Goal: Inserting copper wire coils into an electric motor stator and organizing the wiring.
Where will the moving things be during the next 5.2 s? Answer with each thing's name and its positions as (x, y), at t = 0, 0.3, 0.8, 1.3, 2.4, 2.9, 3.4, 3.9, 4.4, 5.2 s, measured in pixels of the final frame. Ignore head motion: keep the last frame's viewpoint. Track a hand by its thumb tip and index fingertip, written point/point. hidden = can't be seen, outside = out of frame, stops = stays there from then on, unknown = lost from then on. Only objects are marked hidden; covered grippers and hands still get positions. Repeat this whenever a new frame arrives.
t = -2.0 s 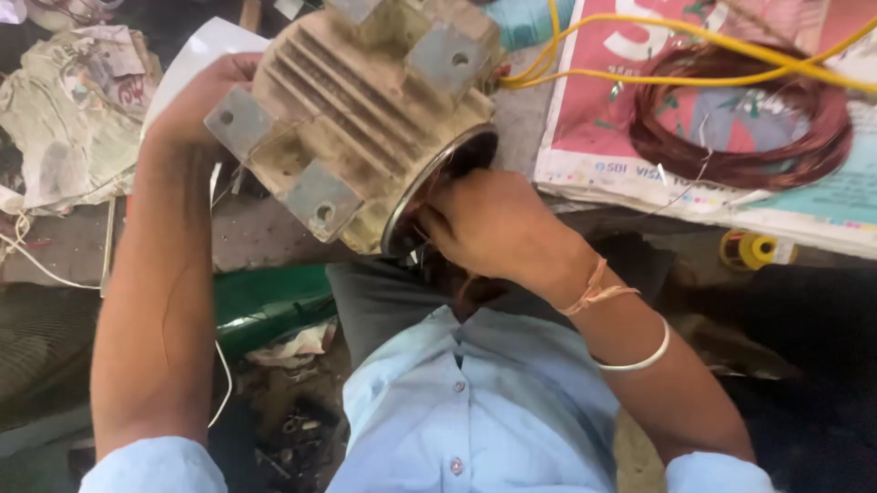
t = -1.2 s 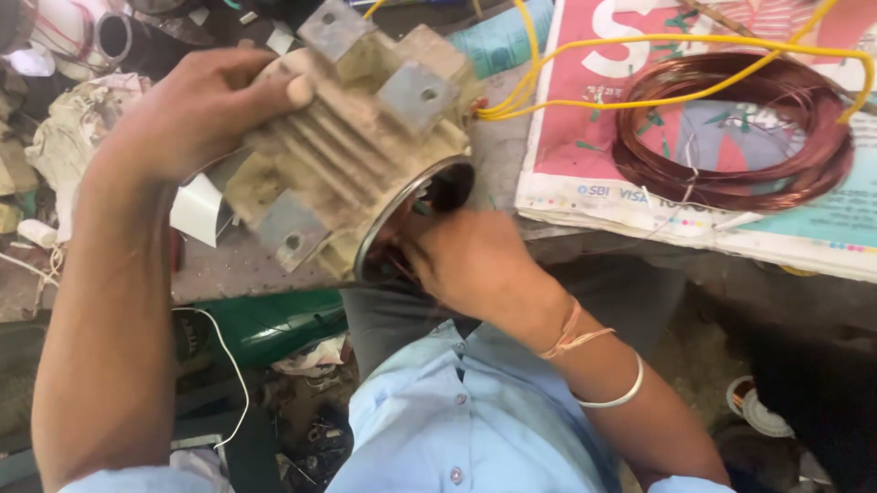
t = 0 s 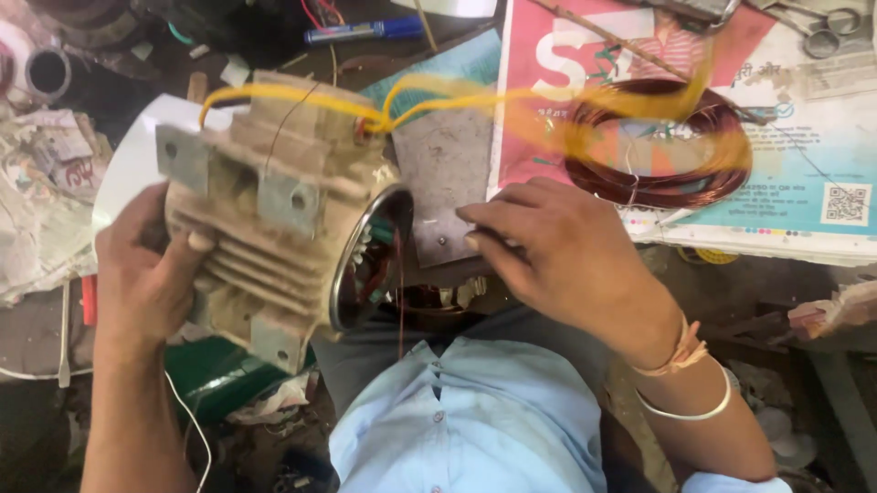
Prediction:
finned electric motor stator housing: (285, 226) (271, 234) (302, 237) (340, 232) (247, 243) (215, 251) (242, 226) (273, 232) (271, 230) (304, 230)
left hand: (208, 222)/(202, 185) (201, 257)/(199, 216) (214, 264)/(204, 218) (229, 262)/(214, 211) outside (14, 87)/(10, 80) unknown
right hand: (477, 242)/(472, 215) (476, 208)/(467, 178) (369, 137)/(346, 117) (385, 100)/(369, 110) (254, 186)/(230, 131) (227, 215)/(198, 145) (240, 185)/(220, 122) (255, 181)/(239, 126) (254, 179)/(229, 114) (370, 406)/(395, 265)

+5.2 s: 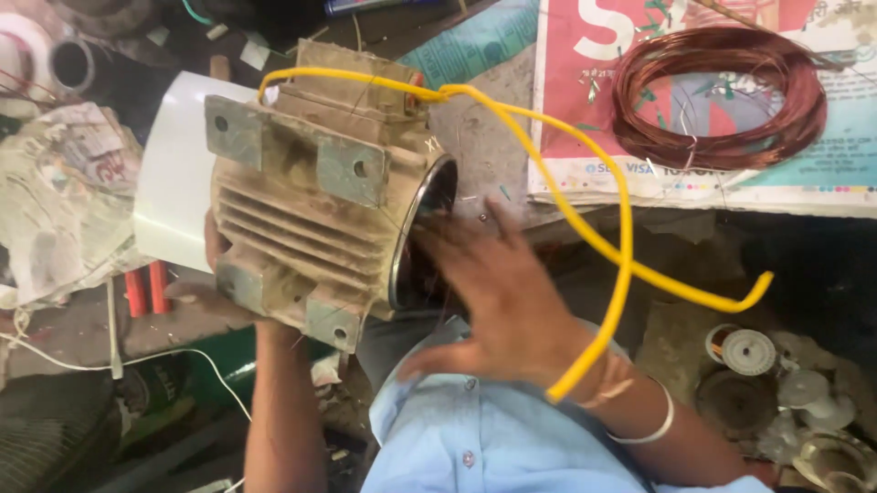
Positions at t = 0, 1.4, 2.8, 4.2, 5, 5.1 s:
finned electric motor stator housing: (329, 199) (325, 194) (323, 183) (308, 175) (313, 179) (313, 181)
left hand: (168, 277)/(233, 179) (90, 273)/(158, 215) (119, 216)/(231, 157) (114, 223)/(216, 152) (117, 218)/(219, 155) (92, 246)/(189, 159)
right hand: (410, 372)/(429, 227) (507, 174)/(481, 121) (559, 162)/(563, 142) (522, 163)/(523, 131) (513, 200)/(504, 173) (489, 249)/(472, 231)

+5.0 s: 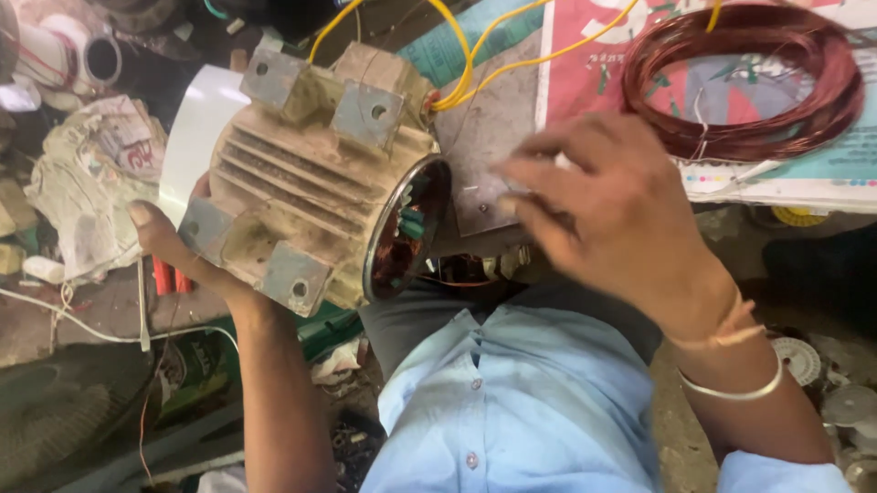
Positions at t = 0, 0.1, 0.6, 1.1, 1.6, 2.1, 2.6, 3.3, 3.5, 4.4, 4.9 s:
finned electric motor stator housing: (322, 178) (324, 180) (329, 185) (330, 189) (324, 187) (332, 178) (333, 166) stops
left hand: (136, 211)/(237, 154) (118, 236)/(210, 158) (106, 259)/(160, 198) (142, 230)/(249, 158) (209, 178)/(229, 155) (279, 183)/(283, 127) (277, 141)/(296, 127) (290, 168)/(292, 128) (284, 158)/(292, 116) (264, 138)/(283, 122) (277, 171)/(280, 129)
right hand: (509, 202)/(497, 175) (484, 252)/(466, 232) (440, 268)/(404, 246) (434, 252)/(407, 230) (395, 252)/(408, 239) (400, 251)/(427, 240) (398, 237)/(420, 224) (401, 239)/(419, 228) (405, 236)/(419, 228) (399, 231)/(418, 224) (433, 225)/(444, 209)

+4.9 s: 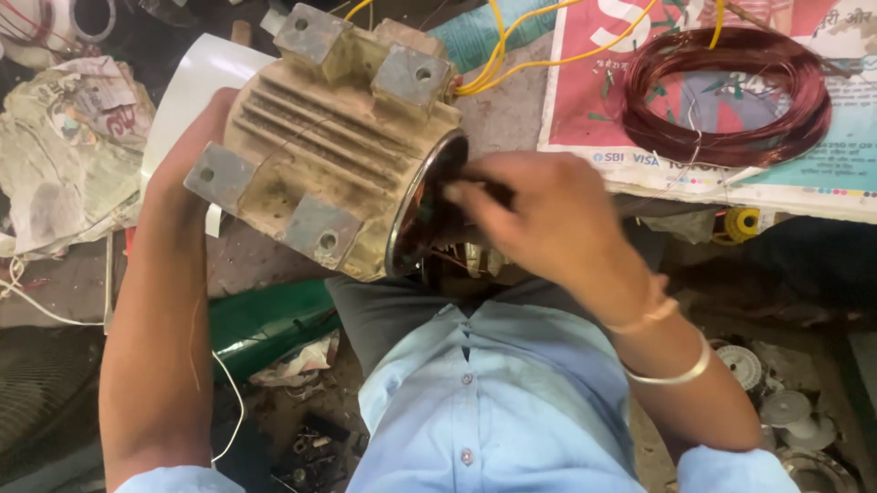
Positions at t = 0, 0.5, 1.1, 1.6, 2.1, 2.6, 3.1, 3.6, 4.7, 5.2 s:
finned electric motor stator housing: (340, 144) (351, 139) (351, 139) (341, 133) (349, 116) (342, 104) (342, 106) (332, 110) (463, 62) (463, 62)
white insulation strip: hidden (299, 217) (574, 201) (434, 206) hidden hidden hidden hidden hidden hidden
copper wire coil: (726, 97) (726, 97) (726, 97) (726, 97) (726, 97) (726, 97) (726, 97) (726, 97) (726, 97) (707, 81)
left hand: (281, 145)/(288, 104) (237, 258)/(234, 207) outside/(70, 154) (174, 153)/(244, 146) (180, 145)/(249, 120) (180, 150)/(232, 117) (186, 167)/(239, 159) (207, 196)/(245, 189) unknown
right hand: (455, 193)/(463, 181) (405, 322)/(429, 104) (585, 205)/(609, 194) (434, 216)/(439, 198) (415, 209)/(412, 191) (432, 224)/(414, 199) (437, 217)/(445, 203) (413, 215)/(416, 203) (741, 116)/(740, 97) (722, 146)/(706, 119)

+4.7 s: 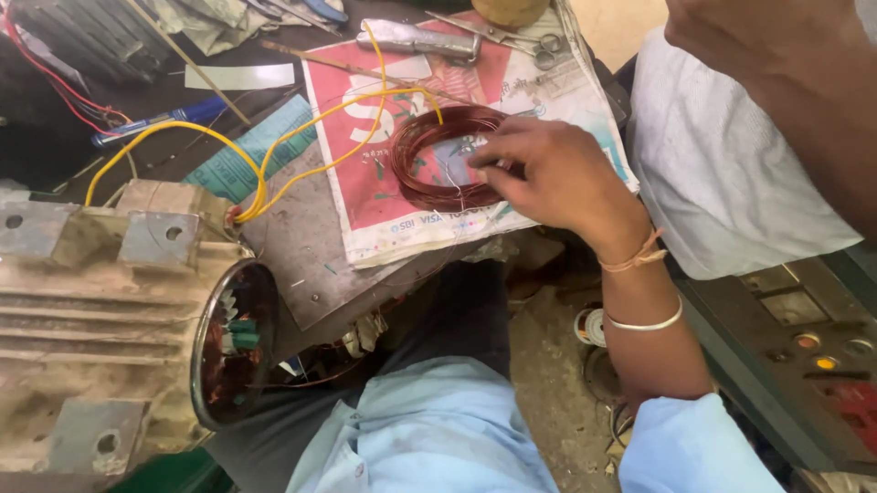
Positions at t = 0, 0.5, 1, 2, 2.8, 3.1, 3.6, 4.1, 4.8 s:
copper wire coil: (452, 157) (456, 155) (454, 158) (452, 151) (448, 159) (449, 160) (445, 158) (431, 143) (432, 200)
right hand: (485, 176)/(479, 163) (491, 197)/(473, 179) (483, 200)/(469, 184) (493, 138)/(505, 81) (472, 125)/(466, 99) (478, 128)/(473, 103) (489, 141)/(484, 112) (496, 209)/(522, 164) (473, 247)/(517, 140)

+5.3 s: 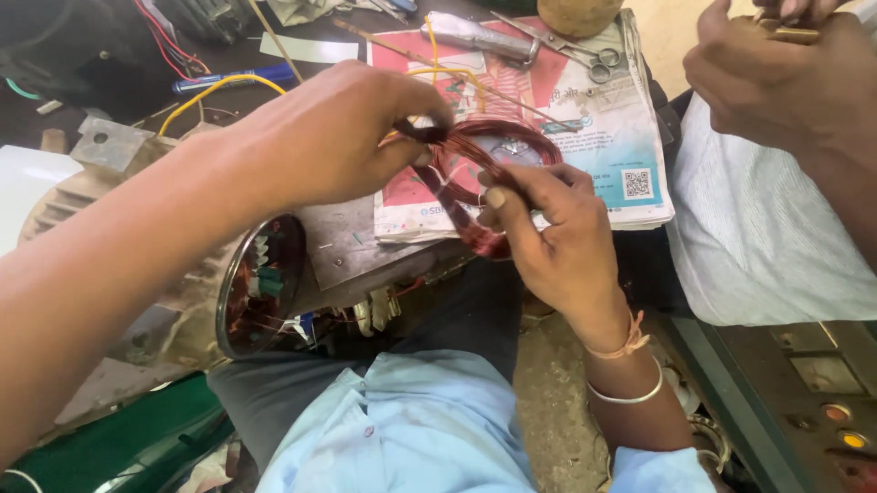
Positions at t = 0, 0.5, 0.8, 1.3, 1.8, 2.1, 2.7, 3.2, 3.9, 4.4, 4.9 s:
copper wire coil: (466, 189) (534, 184) (568, 196) (572, 209) (560, 211) (535, 215) (502, 217) (488, 218) (482, 214) (474, 207) (423, 220)
left hand: (407, 152)/(444, 102) (410, 395)/(399, 341) (374, 322)/(322, 263) (396, 284)/(322, 206) (370, 262)/(363, 218) (331, 217)/(327, 178) (302, 206)/(267, 145) (303, 202)/(307, 181) (359, 192)/(369, 131) (368, 116)/(403, 195) (402, 144)/(423, 209)
right hand: (490, 195)/(490, 177) (581, 202)/(560, 196) (624, 223)/(600, 214) (630, 233)/(609, 216) (609, 234)/(587, 216) (581, 237)/(562, 218) (554, 233)/(535, 206) (548, 230)/(523, 207) (543, 230)/(507, 209) (526, 243)/(495, 222) (431, 277)/(427, 242)

